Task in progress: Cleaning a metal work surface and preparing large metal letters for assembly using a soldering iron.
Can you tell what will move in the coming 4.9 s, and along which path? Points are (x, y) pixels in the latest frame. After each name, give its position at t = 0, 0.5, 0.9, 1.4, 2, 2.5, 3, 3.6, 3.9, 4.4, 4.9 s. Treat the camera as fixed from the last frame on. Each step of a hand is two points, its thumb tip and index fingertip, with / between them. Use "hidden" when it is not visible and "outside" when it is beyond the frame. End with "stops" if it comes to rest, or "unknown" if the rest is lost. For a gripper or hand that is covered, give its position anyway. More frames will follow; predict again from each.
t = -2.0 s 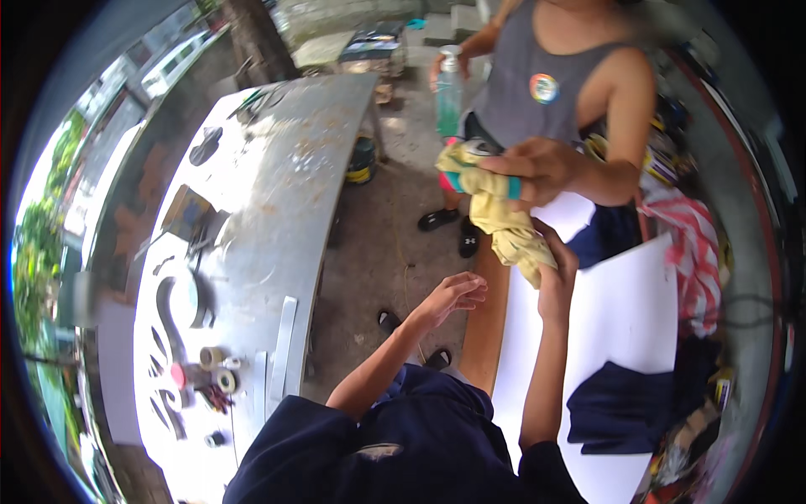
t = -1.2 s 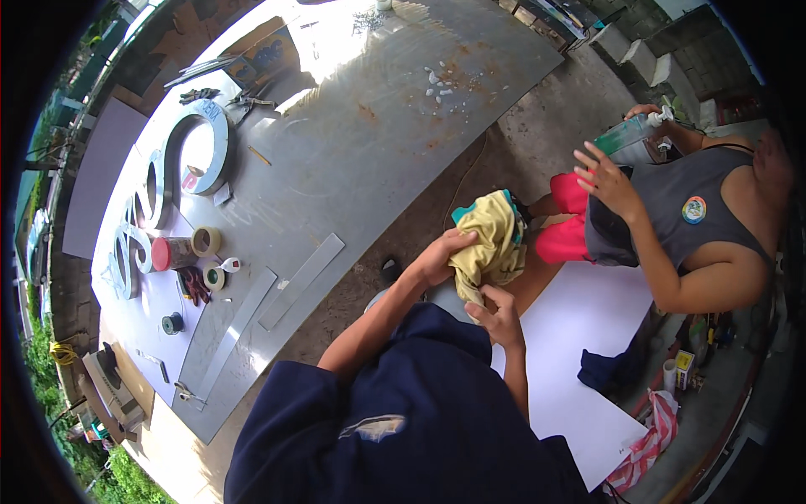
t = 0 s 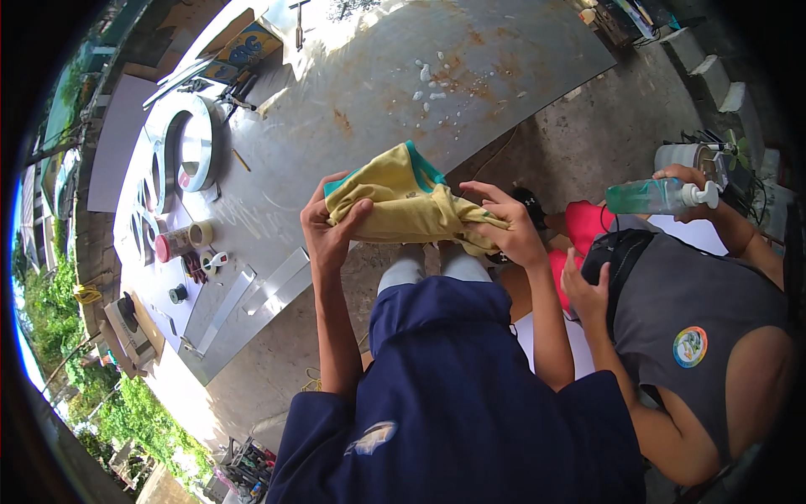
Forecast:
yellow cloth with teal trim: (407, 204) (431, 228) (362, 171) (423, 122) (403, 84) (426, 107) (322, 123) (307, 130) (306, 124) (299, 114) (309, 114)
left hand: (373, 206)/(369, 194) (383, 229)/(423, 188) (386, 178)/(368, 165) (454, 139)/(451, 119) (438, 88)/(434, 78) (457, 117)/(460, 104) (338, 111)/(327, 109) (338, 126)/(333, 120) (335, 119)/(330, 111) (333, 115)/(330, 110) (338, 118)/(336, 114)
right hand: (474, 229)/(465, 216) (463, 207)/(455, 190) (474, 200)/(478, 192) (483, 244)/(485, 241) (491, 237)/(492, 235) (494, 242)/(495, 243) (495, 240)/(495, 241) (470, 229)/(471, 229) (464, 225)/(464, 224) (473, 166)/(474, 171) (468, 157)/(472, 175)

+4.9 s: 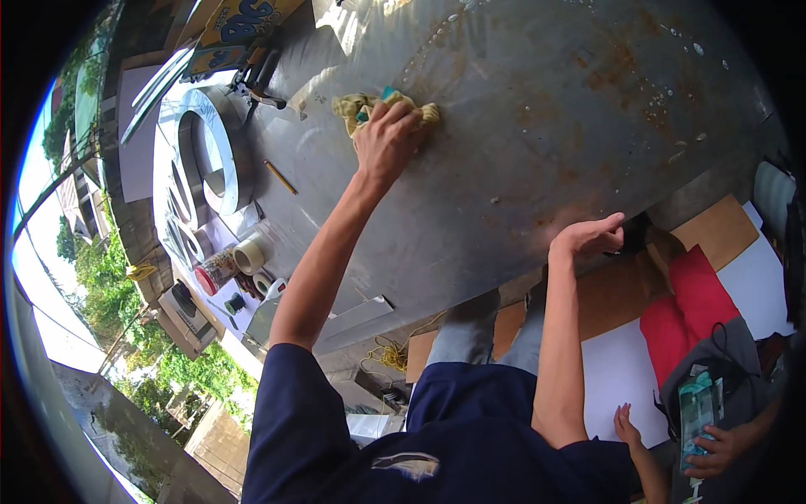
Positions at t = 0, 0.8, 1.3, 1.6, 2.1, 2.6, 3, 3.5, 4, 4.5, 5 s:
yellow cloth with teal trim: (377, 116) (382, 111) (400, 122) (402, 128) (378, 142) (342, 132) (403, 144) (363, 141) (395, 74) (492, 31) (476, 70)
left hand: (428, 122)/(425, 116) (440, 123)/(429, 125) (442, 134)/(433, 133) (454, 135)/(442, 134) (416, 120)/(405, 118) (373, 96)/(360, 94) (458, 143)/(444, 139) (371, 103)/(362, 109) (410, 35)/(400, 43) outside/(513, 0) (483, 29)/(474, 36)
right hand: (623, 215)/(616, 227) (617, 208)/(617, 230) (616, 205)/(617, 227) (613, 206)/(618, 229) (599, 207)/(622, 230) (617, 265)/(624, 262) (662, 190)/(659, 196) (663, 199)/(654, 200) (651, 197)/(653, 207) (645, 200)/(643, 209) unknown

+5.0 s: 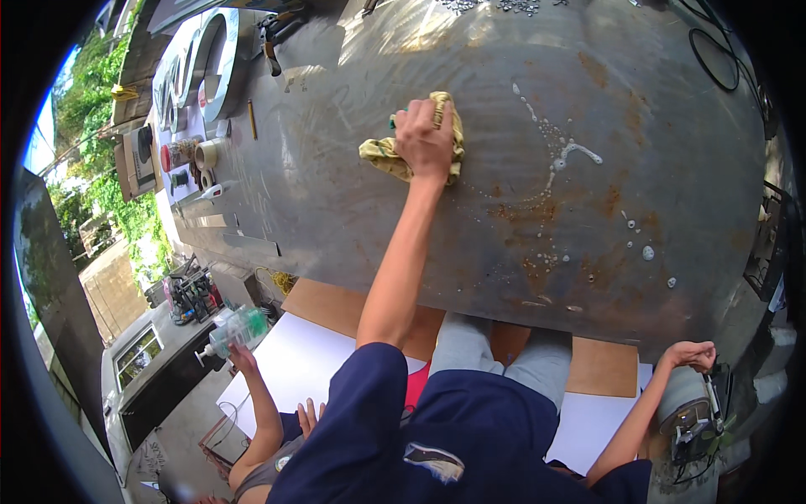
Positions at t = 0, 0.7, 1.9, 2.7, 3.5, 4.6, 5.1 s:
yellow cloth with teal trim: (413, 142) (359, 170) (377, 147) (480, 204) (523, 80) (528, 104) (489, 145)
left hand: (449, 111)/(437, 113) (381, 136)/(368, 138) (416, 122)/(403, 121) (525, 198)/(522, 188) (582, 51)/(566, 46) (593, 110)/(580, 104) (529, 138)/(519, 133)
right hand: (712, 341)/(712, 348) (736, 312)/(738, 317) (734, 308)/(734, 314) (732, 314)/(732, 317) (729, 300)/(736, 308) (724, 305)/(733, 306) (727, 306)/(728, 304)

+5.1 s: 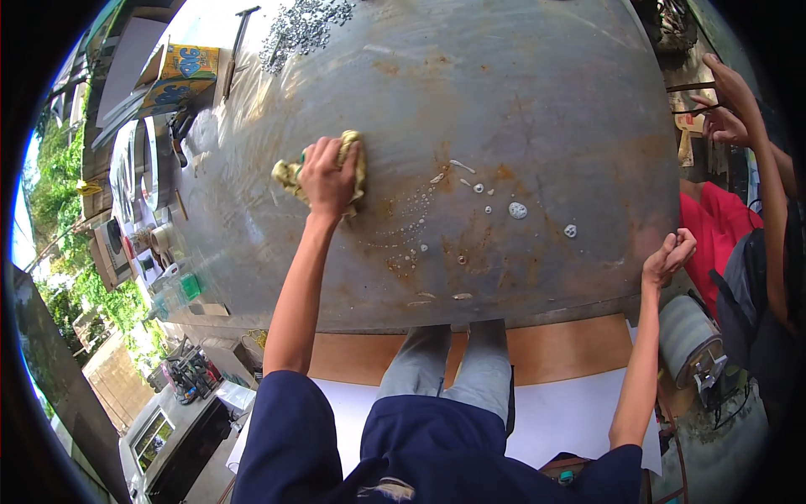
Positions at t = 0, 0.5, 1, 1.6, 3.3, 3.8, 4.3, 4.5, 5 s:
yellow cloth with teal trim: (321, 174) (375, 210) (313, 254) (369, 265) (368, 273) (370, 273) (317, 233) (382, 230) (328, 254)
left hand: (355, 153)/(346, 152) (409, 165)/(398, 172) (331, 212)/(323, 216) (392, 243)/(384, 236) (379, 257)/(371, 247) (381, 256)/(374, 246) (320, 200)/(310, 200) (399, 199)/(388, 193) (361, 236)/(352, 231)
right hand: (674, 231)/(678, 229) (675, 220)/(663, 234) (678, 219)/(666, 233) (654, 229)/(653, 244) unknown

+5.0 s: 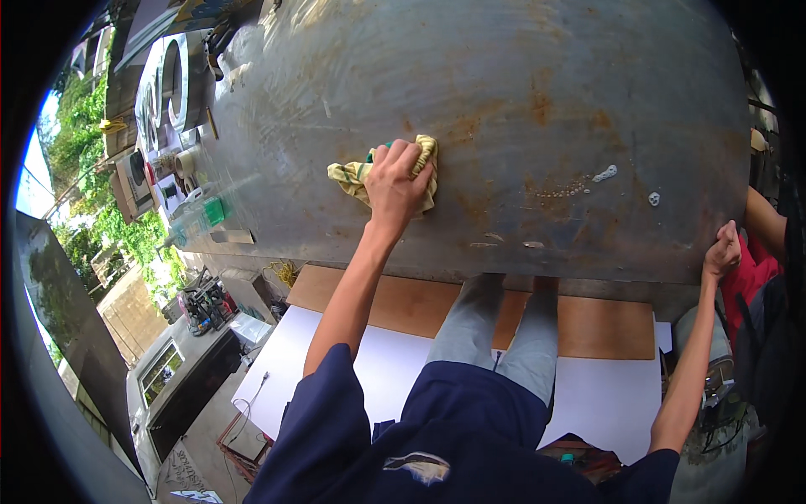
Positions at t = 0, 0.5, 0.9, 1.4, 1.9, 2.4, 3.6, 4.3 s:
yellow cloth with teal trim: (384, 175) (415, 204) (481, 224) (538, 263) (527, 264) (475, 259) (417, 227) (447, 201)
left hand: (427, 160)/(417, 153) (446, 177)/(436, 172) (520, 204)/(511, 198) (566, 245)/(557, 242) (552, 244)/(542, 245) (498, 235)/(487, 236) (417, 183)/(406, 187) (462, 158)/(449, 159)
right hand: (734, 222)/(721, 236) (734, 219)/(721, 232) (735, 220)/(720, 230) (736, 215)/(718, 219) (737, 213)/(719, 217) (736, 213)/(720, 221) (741, 228)/(721, 225) (744, 237)/(721, 233)

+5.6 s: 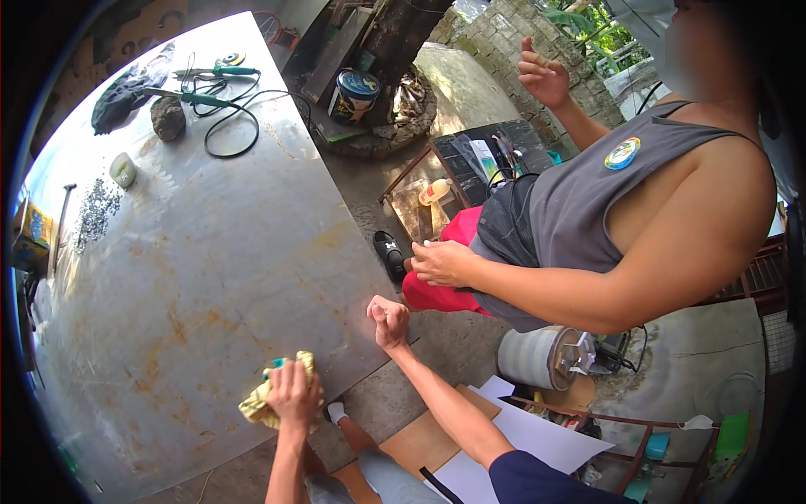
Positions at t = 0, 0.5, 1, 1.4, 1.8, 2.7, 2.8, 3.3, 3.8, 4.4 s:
yellow cloth with teal trim: (280, 393) (200, 352) (169, 400) (252, 403) (207, 307) (332, 305) (321, 318) (339, 312) (156, 452) (197, 423)
left hand: (305, 373)/(294, 366) (198, 317)/(190, 319) (161, 361)/(155, 367) (262, 372)/(251, 373) (213, 265)/(203, 269) (375, 293)/(378, 284) (366, 304)/(371, 294) (385, 293)/(387, 282) (136, 418)/(128, 418) (204, 400)/(195, 393)
right hand: (376, 303)/(378, 314) (366, 302)/(373, 315) (385, 301)/(377, 313) (486, 338)/(457, 324) (457, 409)/(440, 414) (402, 433)/(402, 445) (395, 429)/(394, 442) (409, 452)/(411, 466) (418, 437)/(425, 451) (238, 408)/(247, 421)

